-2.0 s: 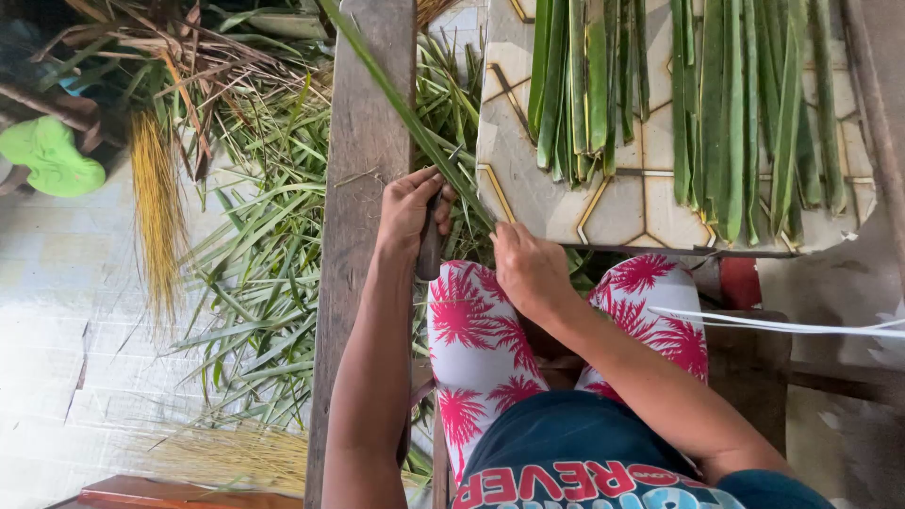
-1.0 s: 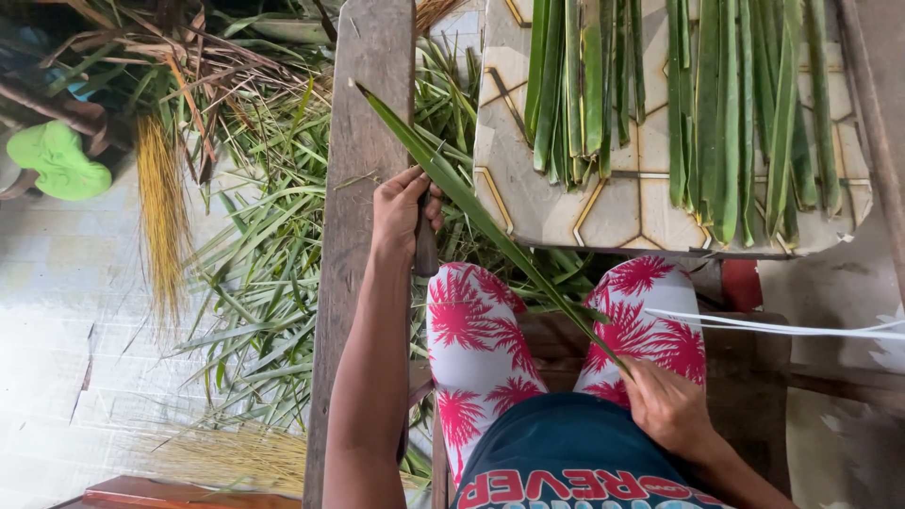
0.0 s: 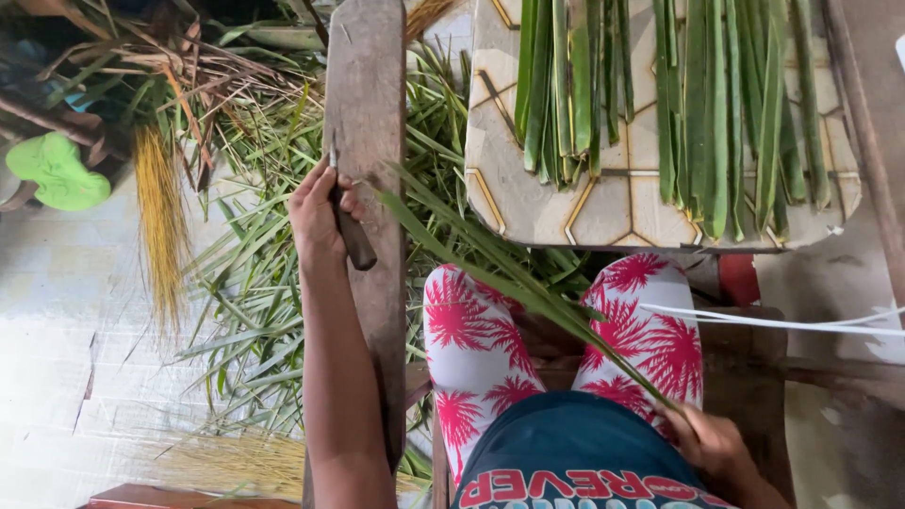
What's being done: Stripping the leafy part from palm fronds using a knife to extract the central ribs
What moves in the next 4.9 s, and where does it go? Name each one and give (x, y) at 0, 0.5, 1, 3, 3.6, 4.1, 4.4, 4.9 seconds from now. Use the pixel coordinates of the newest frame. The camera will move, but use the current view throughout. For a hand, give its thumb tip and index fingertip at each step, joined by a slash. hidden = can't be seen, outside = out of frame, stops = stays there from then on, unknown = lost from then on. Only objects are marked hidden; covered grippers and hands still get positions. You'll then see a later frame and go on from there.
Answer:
small knife with dark handle: (345, 215) (387, 222) (393, 219) (379, 220) stops
single palm leaflet with rib: (530, 290) (440, 198) (397, 166) (349, 130) stops
bunch of green palm leaflets: (672, 110) (672, 110) (672, 110) (672, 110) (648, 102) (706, 109) (700, 109) (672, 117)
left hand: (332, 171)/(330, 151) (381, 178)/(384, 189) (403, 186)/(400, 195) (378, 172)/(381, 185) stops
right hand: (665, 429)/(658, 403) (478, 267)/(464, 272) (421, 221)/(416, 234) (729, 80)/(710, 61) (491, 133)/(497, 94) (573, 120)/(593, 82) (756, 61)/(796, 41) (656, 64)/(740, 49)

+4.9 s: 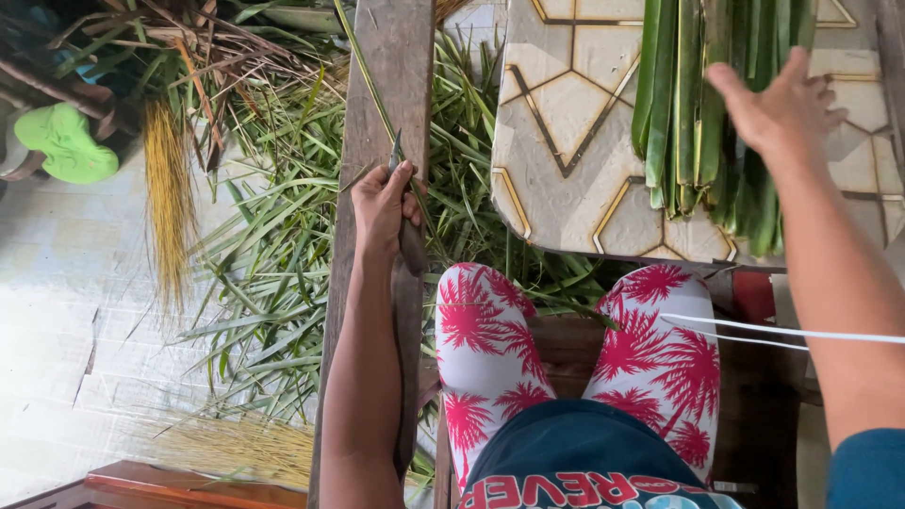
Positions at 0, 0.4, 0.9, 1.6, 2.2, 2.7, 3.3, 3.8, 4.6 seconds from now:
small knife with dark handle: (403, 208) (401, 209) (403, 210) (403, 213) (432, 217) (438, 217) (441, 219) (449, 219) (450, 222)
single palm leaflet with rib: (382, 110) (379, 112) (380, 114) (381, 115) (429, 117) (423, 106) (426, 118) (434, 107) (428, 110)
bunch of green palm leaflets: (721, 120) (678, 108) (652, 106) (721, 102) (730, 119) stops
left hand: (409, 163)/(411, 178) (406, 165)/(409, 180) (408, 165)/(410, 178) (408, 166)/(412, 177) (438, 174)/(445, 176) (451, 178)/(455, 181) (457, 176)/(459, 179) (455, 175)/(465, 166) (461, 183)/(468, 168)
right hand: (714, 63)/(802, 52) (634, 99)/(718, 16) (589, 83)/(677, 24) (684, 96)/(733, 11) unknown

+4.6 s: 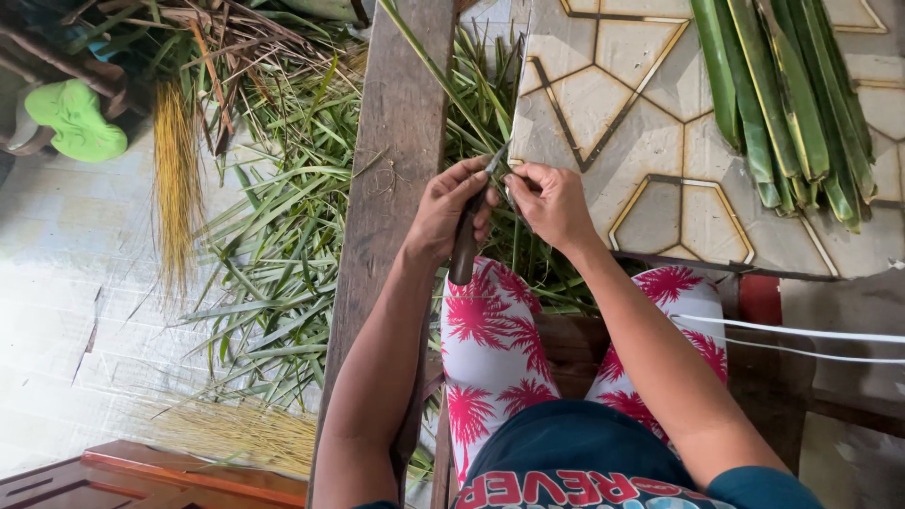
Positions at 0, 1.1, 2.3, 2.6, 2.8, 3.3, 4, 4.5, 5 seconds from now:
small knife with dark handle: (471, 215) (442, 204) (469, 222) stops
single palm leaflet with rib: (455, 99) (483, 182) (557, 249) (566, 253) (564, 255) (572, 253) (563, 243) (567, 254) (564, 254)
left hand: (485, 175)/(493, 161) (443, 160)/(449, 144) (486, 182)/(491, 170) (489, 186)/(494, 172) (486, 183)/(494, 163) (491, 184)/(497, 164) (490, 177)/(496, 162) stops
right hand: (511, 180)/(504, 181) (575, 304)/(564, 297) (502, 187)/(503, 209) (512, 182)/(506, 194) (514, 184)/(501, 178) (513, 176)/(503, 182) (505, 172)/(496, 174) stops

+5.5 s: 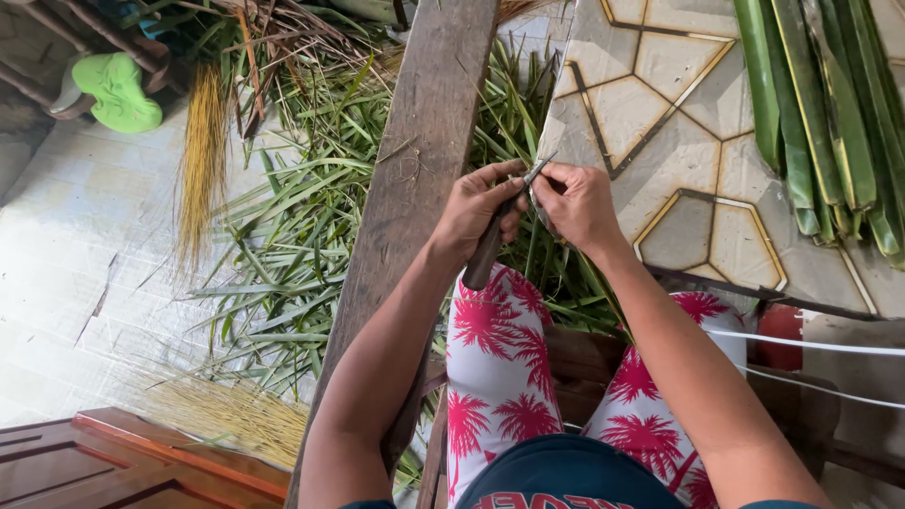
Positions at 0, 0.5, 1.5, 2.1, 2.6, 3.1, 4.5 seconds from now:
small knife with dark handle: (498, 221) (497, 217) (411, 187) (486, 219) (441, 192) (462, 205) (475, 209)
left hand: (521, 180)/(526, 165) (515, 175)/(518, 168) (411, 132)/(413, 118) (511, 180)/(516, 166) (451, 146)/(456, 130) (477, 163)/(483, 149) (490, 162)/(500, 146)

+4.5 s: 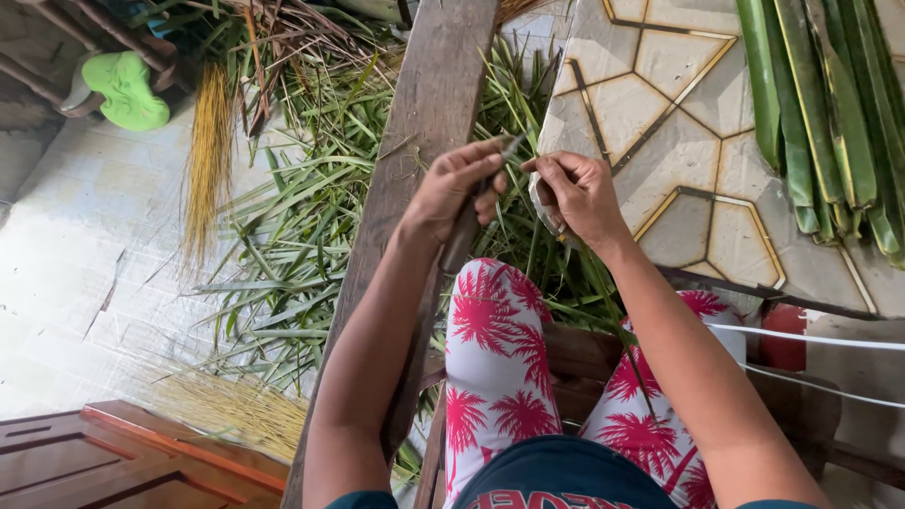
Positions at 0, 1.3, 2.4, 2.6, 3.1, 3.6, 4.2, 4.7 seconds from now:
small knife with dark handle: (475, 205) (486, 206) (459, 194) (491, 215) (456, 189) (393, 168) (484, 212) (457, 193)
single palm leaflet with rib: (591, 271) (559, 214) (561, 217) (566, 219) (560, 223) (552, 208) (567, 215) (559, 216)
left hand: (491, 158)/(501, 142) (504, 162)/(506, 157) (473, 150)/(479, 136) (513, 175)/(517, 164) (470, 148)/(474, 140) (384, 111)/(386, 103) (509, 174)/(516, 160) (472, 151)/(477, 137)
right hand: (536, 160)/(524, 173) (523, 173)/(515, 171) (526, 181)/(521, 178) (526, 179)/(523, 181) (519, 186)/(517, 184) (517, 188)/(513, 188) (532, 179)/(528, 193) (530, 181)/(527, 203)

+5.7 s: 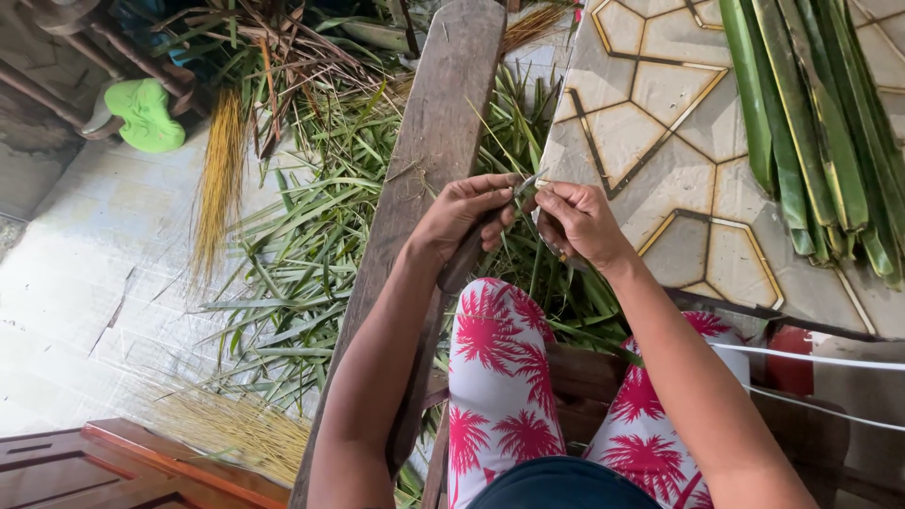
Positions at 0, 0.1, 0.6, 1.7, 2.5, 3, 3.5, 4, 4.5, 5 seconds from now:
small knife with dark handle: (481, 230) (473, 221) (422, 191) (463, 211) (386, 186) (464, 230) (460, 222) (470, 220) (492, 233) (495, 240)
single palm leaflet with rib: (568, 240) (568, 241) (555, 239) (568, 253) (557, 235) (569, 250) (577, 256) (552, 233) (540, 200) (539, 198)
left hand: (504, 191)/(515, 176) (494, 182)/(504, 168) (422, 143)/(428, 124) (479, 170)/(485, 157) (377, 134)/(381, 120) (480, 193)/(483, 165) (477, 176)/(485, 156) (480, 174)/(487, 159) (515, 189)/(521, 174) (523, 201)/(525, 186)
right hand: (537, 191)/(533, 218) (535, 194)/(533, 220) (528, 207)/(524, 229) (526, 208)/(519, 201) (522, 210)/(515, 213) (526, 203)/(520, 201) (535, 190)/(527, 202) (518, 214)/(520, 210) (532, 193)/(524, 210) (534, 195)/(534, 226)

